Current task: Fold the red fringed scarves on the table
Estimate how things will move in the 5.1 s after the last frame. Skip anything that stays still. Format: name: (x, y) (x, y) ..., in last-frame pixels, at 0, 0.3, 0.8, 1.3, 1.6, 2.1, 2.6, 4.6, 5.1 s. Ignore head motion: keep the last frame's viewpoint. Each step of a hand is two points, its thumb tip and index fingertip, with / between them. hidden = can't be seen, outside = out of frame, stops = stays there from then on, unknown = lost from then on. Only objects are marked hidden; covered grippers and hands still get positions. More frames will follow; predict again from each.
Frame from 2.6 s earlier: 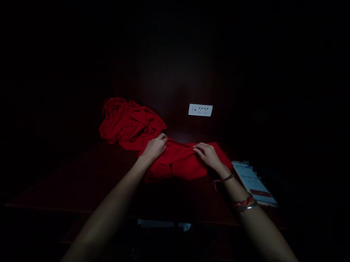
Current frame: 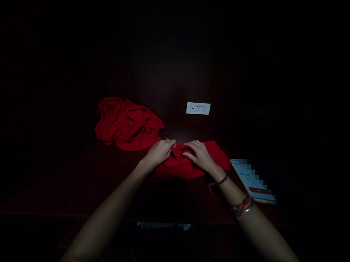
red fringed scarf: (182, 161) (180, 161) (181, 160) (182, 162) (181, 159) (183, 158) (183, 158) (134, 165) (137, 161)
left hand: (168, 148)/(175, 148) (162, 146)/(169, 144) (166, 146)/(170, 146) (174, 146)/(173, 148) (164, 146)/(168, 142) (171, 149)/(171, 137) (174, 148)/(173, 137) unknown
right hand: (185, 153)/(184, 147) (189, 149)/(188, 150) (190, 151)/(189, 144) (181, 154)/(181, 150) (196, 145)/(194, 145) (196, 144)/(194, 145) (197, 144)/(194, 144) (180, 167)/(176, 150) (203, 149)/(201, 144)

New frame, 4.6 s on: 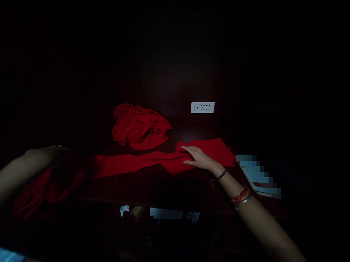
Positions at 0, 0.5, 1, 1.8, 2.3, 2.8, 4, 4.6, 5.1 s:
right hand: (184, 163)/(181, 147) (207, 147)/(206, 142) (206, 152)/(205, 148) (198, 151)/(201, 143) (200, 153)/(201, 147) (203, 152)/(202, 146) (171, 172)/(170, 171) (164, 174)/(161, 174) (163, 173)/(159, 172)

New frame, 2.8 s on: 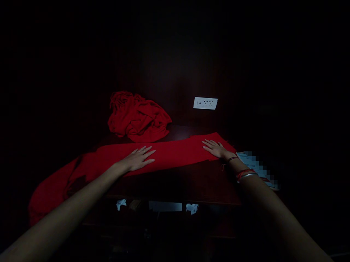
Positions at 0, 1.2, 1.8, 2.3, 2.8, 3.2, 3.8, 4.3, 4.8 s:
red fringed scarf: (142, 157) (147, 159) (147, 157) (148, 157) (147, 156) (147, 157) (164, 138) (196, 148) (187, 152)
left hand: (152, 160)/(154, 150) (148, 144)/(151, 143) (158, 144)/(159, 142) (150, 144)/(151, 145) (147, 144)/(149, 144) (149, 143)/(151, 143) (180, 107)/(181, 106) (215, 121)/(217, 121) (211, 139)/(209, 130)
right hand: (204, 148)/(203, 142) (176, 165)/(173, 165) (169, 168)/(165, 167) (167, 167)/(163, 165) (168, 165)/(164, 165) (167, 162)/(164, 161) (207, 135)/(199, 135) (241, 140)/(236, 138) (240, 143)/(233, 138)

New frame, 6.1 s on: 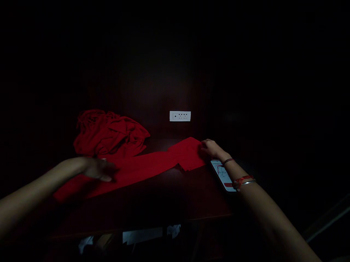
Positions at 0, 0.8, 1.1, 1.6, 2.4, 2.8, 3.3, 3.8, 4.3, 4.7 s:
red fringed scarf: (137, 169) (147, 168) (145, 169) (134, 167) (125, 169) (128, 171) stops
left hand: (119, 177)/(124, 167) (171, 151)/(169, 144) (173, 157)/(174, 148) (166, 158)/(178, 150) (169, 151)/(172, 150) (175, 159)/(176, 158) (172, 160)/(175, 158) (174, 161)/(176, 160) (179, 169)/(176, 159) (178, 169)/(172, 157)
right hand: (201, 150)/(200, 146) (203, 152)/(202, 147) (206, 150)/(210, 145) (205, 155)/(206, 145) (191, 154)/(188, 153) (196, 155)/(191, 151) (193, 155)/(191, 155) (195, 154)/(192, 154) (196, 164)/(194, 166) (186, 155)/(185, 150)

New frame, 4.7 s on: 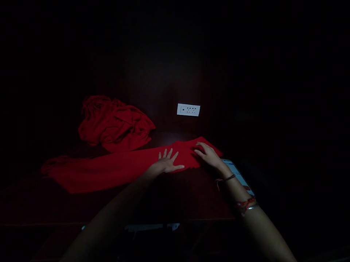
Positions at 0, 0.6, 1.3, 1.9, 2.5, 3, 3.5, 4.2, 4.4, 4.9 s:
left hand: (184, 165)/(177, 152) (179, 164)/(171, 153) (178, 167)/(168, 153) (183, 151)/(185, 146) (187, 153)/(188, 145) (184, 153)/(186, 147) (184, 154)/(185, 146) (186, 159)/(186, 148) (168, 160)/(166, 150) unknown
right hand: (193, 152)/(193, 147) (180, 151)/(181, 145) (186, 153)/(187, 147) (193, 159)/(190, 157) (190, 162)/(188, 158) (190, 161)/(187, 160) (188, 159)/(190, 152) (197, 154)/(203, 148) (196, 154)/(202, 148) unknown

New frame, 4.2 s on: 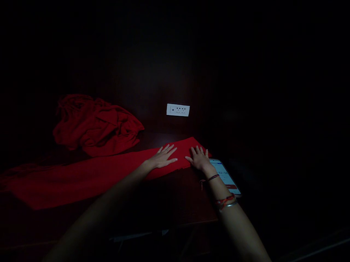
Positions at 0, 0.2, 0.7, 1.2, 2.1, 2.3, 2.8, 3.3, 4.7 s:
red fringed scarf: (115, 171) (119, 168) (124, 168) (128, 168) (126, 168) (125, 167) (122, 167) (124, 165) (122, 167)
left hand: (175, 161)/(175, 149) (155, 162)/(155, 152) unknown

